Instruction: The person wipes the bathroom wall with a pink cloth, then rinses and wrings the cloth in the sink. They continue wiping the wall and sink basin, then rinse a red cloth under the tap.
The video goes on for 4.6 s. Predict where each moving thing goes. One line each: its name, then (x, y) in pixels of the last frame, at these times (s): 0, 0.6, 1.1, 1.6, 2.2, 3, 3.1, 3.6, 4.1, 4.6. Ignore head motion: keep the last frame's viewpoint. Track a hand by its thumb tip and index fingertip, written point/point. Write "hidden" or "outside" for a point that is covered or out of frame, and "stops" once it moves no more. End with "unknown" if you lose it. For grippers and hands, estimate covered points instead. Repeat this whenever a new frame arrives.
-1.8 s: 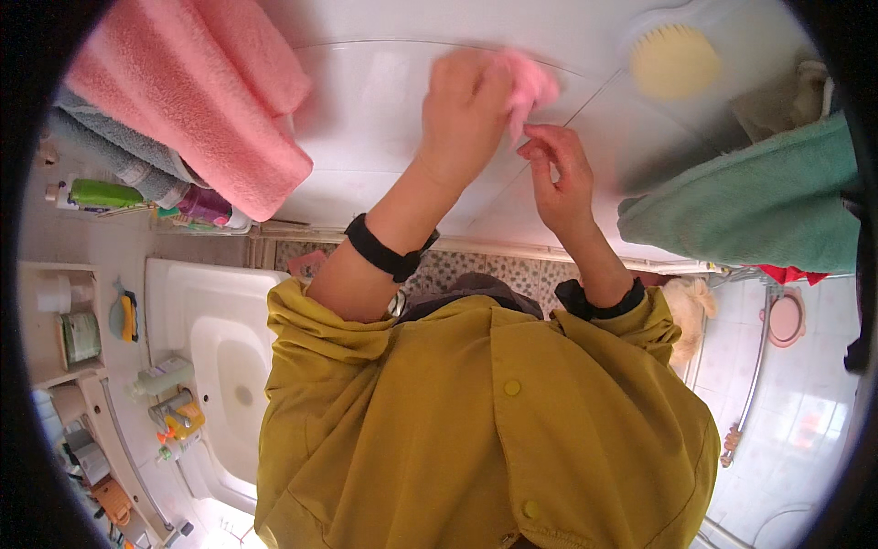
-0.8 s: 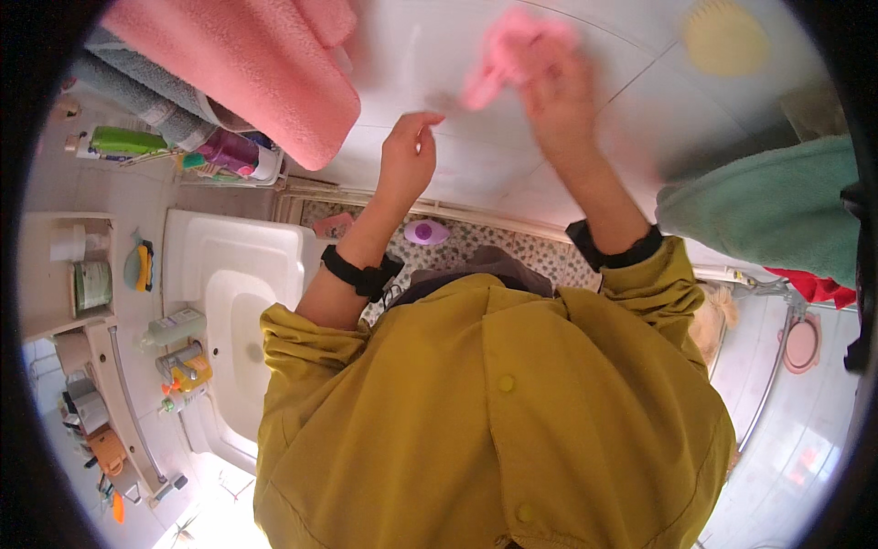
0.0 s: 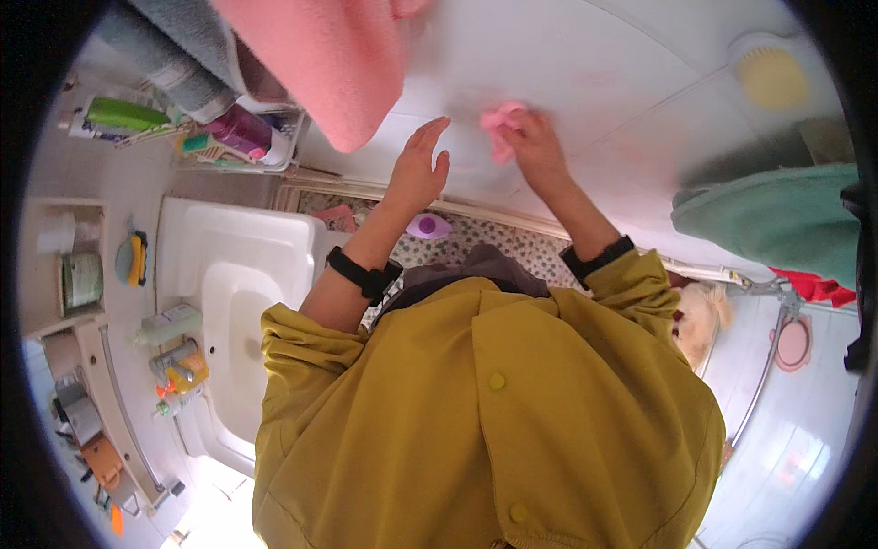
small pink cleaning cloth: (503, 126) (677, 138) (713, 166) (709, 152) (665, 150) (554, 137) (551, 149) (556, 142) (566, 154) (576, 152)
left hand: (445, 152)/(448, 123) (539, 156)/(554, 131) (624, 161)/(645, 143) (647, 156)/(668, 142) (583, 152)/(596, 144) (484, 184)/(491, 177) (478, 187)/(485, 180) (465, 204)/(469, 200) (487, 185)/(491, 178) (484, 183)/(489, 177)
right hand: (510, 136)/(500, 124) (680, 144)/(684, 133) (714, 176)/(719, 167) (699, 162)/(716, 148) (659, 161)/(665, 149) (571, 153)/(559, 139) (561, 164)/(548, 150) (564, 163)/(550, 151) (562, 166)/(551, 161) (569, 153)/(565, 150)

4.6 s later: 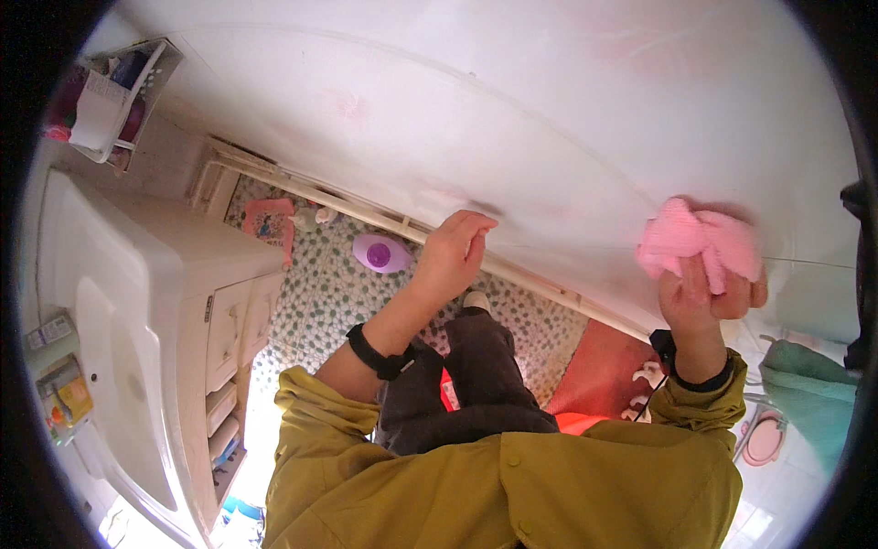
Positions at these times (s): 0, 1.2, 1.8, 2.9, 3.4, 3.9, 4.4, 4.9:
small pink cleaning cloth: (698, 243) (738, 199) (745, 269) (697, 294) (731, 307) (743, 321) (697, 323) (653, 317)
left hand: (480, 230)/(491, 223) (522, 264)/(548, 229) (626, 298)/(671, 271) (639, 328)/(677, 309) (672, 327)/(706, 311) (639, 322)/(673, 304) (635, 326)/(663, 310) (623, 322)/(649, 304)
right hand: (679, 239)/(680, 232) (709, 208)/(743, 190) (722, 283)/(741, 275) (689, 306)/(695, 294) (720, 316)/(728, 307) (727, 324)/(740, 324) (694, 324)/(706, 323) (652, 318)/(657, 315)

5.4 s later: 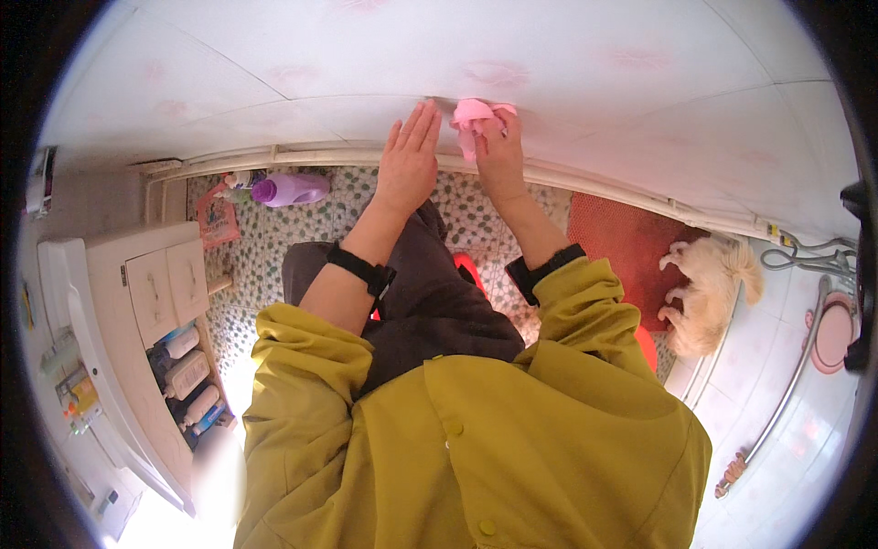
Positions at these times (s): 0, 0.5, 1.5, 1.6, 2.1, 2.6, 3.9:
small pink cleaning cloth: (477, 122) (449, 121) (339, 117) (334, 115) (282, 113) (275, 108) (193, 70)
left hand: (429, 149)/(438, 110) (403, 146)/(407, 107) (328, 144)/(325, 129) (326, 143)/(320, 126) (304, 137)/(278, 115) (293, 125)/(272, 105) (225, 76)/(195, 61)
right hand: (477, 130)/(476, 117) (451, 135)/(443, 119) (350, 134)/(340, 124) (344, 132)/(335, 120) (305, 132)/(288, 111) (302, 134)/(284, 111) (252, 95)/(211, 71)

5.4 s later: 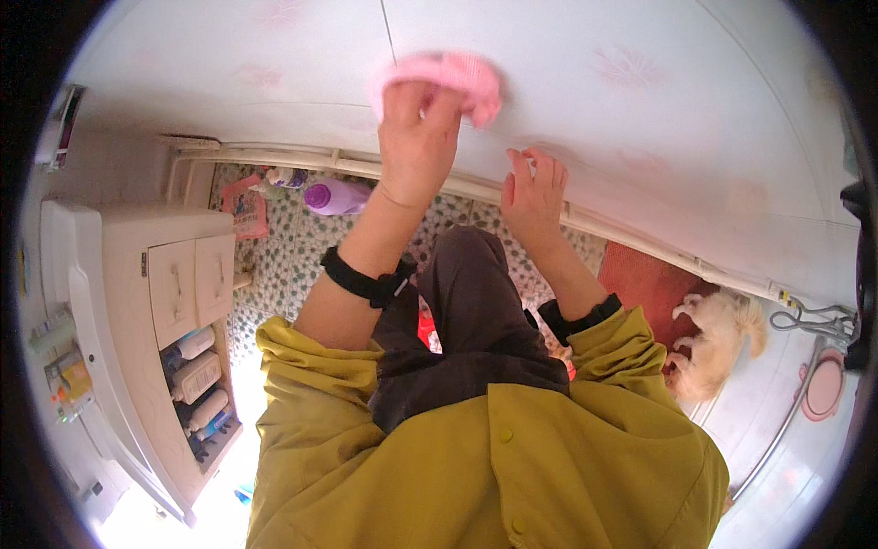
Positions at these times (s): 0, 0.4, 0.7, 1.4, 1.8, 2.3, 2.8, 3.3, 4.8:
small pink cleaning cloth: (443, 84) (444, 109) (454, 50) (445, 131) (392, 76) (453, 103) (565, 128) (561, 148) (171, 37)
left hand: (453, 106)/(466, 90) (462, 117)/(469, 101) (464, 62)/(471, 42) (466, 143)/(473, 133) (405, 89)/(410, 72) (469, 125)/(475, 110) (582, 161)/(593, 149) (573, 174)/(578, 166) (188, 49)/(168, 38)
right hand: (514, 178)/(513, 150) (516, 178)/(514, 151) (528, 185)/(525, 157) (523, 190)/(516, 171) (498, 181)/(492, 161) (503, 189)/(498, 173) (560, 211)/(559, 197) (581, 219)/(579, 207) (281, 75)/(243, 53)

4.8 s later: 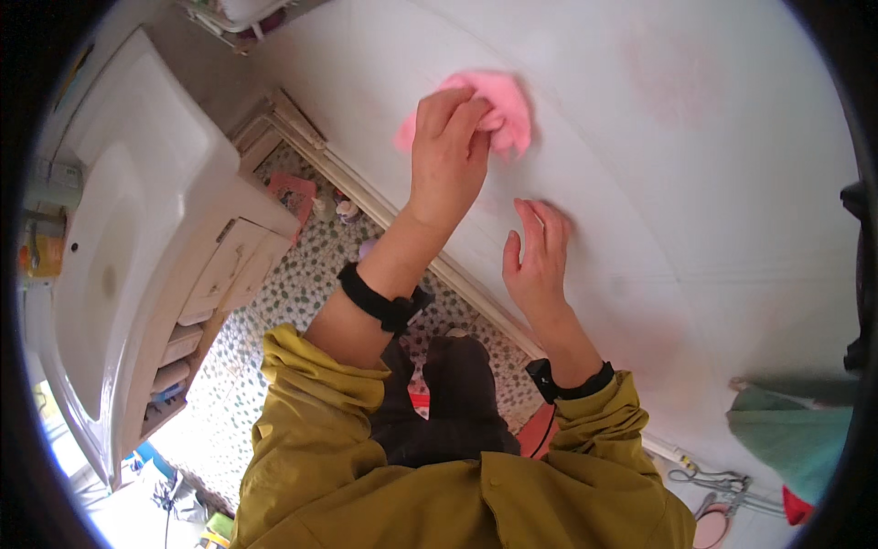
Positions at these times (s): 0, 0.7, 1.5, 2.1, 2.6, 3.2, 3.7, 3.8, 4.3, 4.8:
small pink cleaning cloth: (480, 111) (424, 93) (234, 178) (133, 313) (77, 352) (134, 294) (107, 306) (100, 326) (117, 317) (110, 317)
left hand: (478, 137)/(487, 117) (437, 94)/(439, 89) (191, 153)/(243, 123) (101, 362)/(112, 326) (69, 400)/(71, 378) (95, 374)/(106, 369) (104, 337)/(122, 334) (99, 332)/(112, 318) (97, 329)/(110, 322) (100, 336)/(118, 333)
right hand: (520, 235)/(520, 203) (504, 186)/(500, 147) (341, 191)/(345, 152) (163, 257)/(170, 242) (70, 301)/(80, 288) (143, 269)/(150, 257) (109, 320)/(113, 311) (91, 349)/(95, 341) (120, 291)/(124, 284) (103, 303)/(110, 303)

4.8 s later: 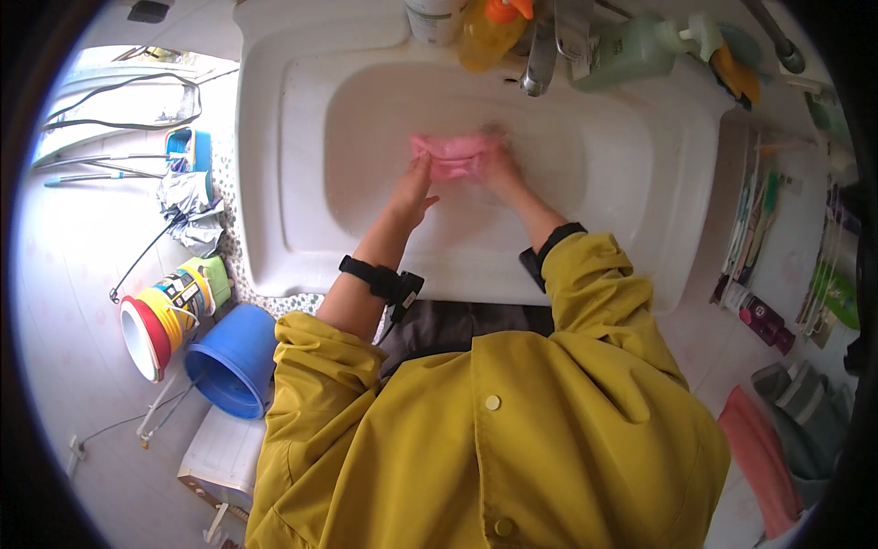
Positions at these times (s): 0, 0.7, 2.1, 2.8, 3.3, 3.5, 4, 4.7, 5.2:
small pink cleaning cloth: (456, 155) (472, 151) (457, 164) (428, 182) (424, 180) (422, 179) (417, 176) (410, 201) (405, 219)
left hand: (425, 152)/(428, 155) (437, 153)/(435, 150) (427, 221)/(425, 163) (441, 201)/(439, 164) (416, 211)/(419, 193) (421, 209)/(416, 198) (403, 216)/(394, 176) (409, 206)/(405, 202) (435, 241)/(413, 239)
right hand: (473, 147)/(470, 146) (503, 146)/(509, 142) (444, 195)/(439, 177) (432, 185)/(437, 174) (430, 261)/(438, 258) (426, 213)/(435, 212) (425, 206)/(434, 206) (418, 205)/(412, 183) (414, 202)/(406, 201)

